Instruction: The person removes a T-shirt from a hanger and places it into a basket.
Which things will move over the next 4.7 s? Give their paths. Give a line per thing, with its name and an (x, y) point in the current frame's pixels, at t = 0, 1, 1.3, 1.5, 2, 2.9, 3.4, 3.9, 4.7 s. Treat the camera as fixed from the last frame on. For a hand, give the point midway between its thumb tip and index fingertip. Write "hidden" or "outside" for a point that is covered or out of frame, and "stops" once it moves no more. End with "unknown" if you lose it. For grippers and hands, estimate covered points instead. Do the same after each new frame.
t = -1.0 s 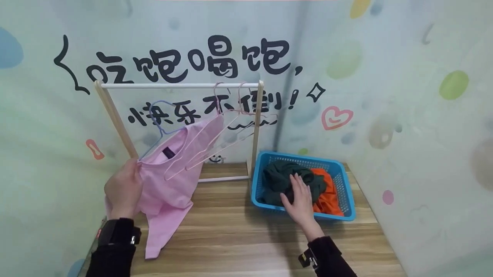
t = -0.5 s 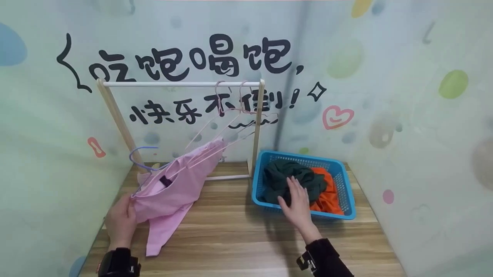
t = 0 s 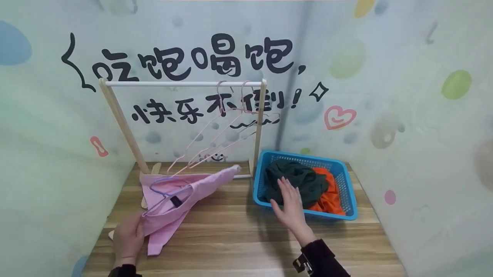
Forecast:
pink T-shirt: (176, 203) (193, 197) (193, 196) (193, 197) (196, 205) (209, 214) (212, 213) (218, 209) (218, 210)
blue clothes hanger: (174, 199) (212, 202) (215, 201) (218, 199) (233, 187) (237, 186) (236, 188) (207, 186) (147, 151)
left hand: (141, 211) (188, 202) (190, 200) (187, 199) (167, 195) (188, 184) (184, 193) (153, 197) (112, 194)
right hand: (273, 185) (226, 195) (224, 194) (226, 192) (248, 176) (246, 175) (250, 173) (277, 167) (271, 168)

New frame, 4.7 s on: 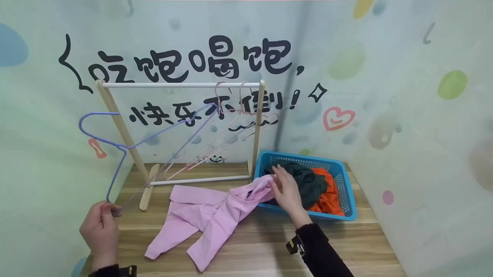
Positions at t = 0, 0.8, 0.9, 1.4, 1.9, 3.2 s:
pink T-shirt: (218, 212) (218, 212) (217, 212) (222, 214) (224, 218) (316, 178)
blue clothes hanger: (145, 154) (167, 123) (172, 119) (183, 127) (181, 128) (179, 127)
left hand: (110, 198) (131, 161) (136, 155) (148, 158) (141, 163) (146, 199)
right hand: (270, 169) (218, 214) (216, 219) (224, 227) (232, 226) (328, 164)

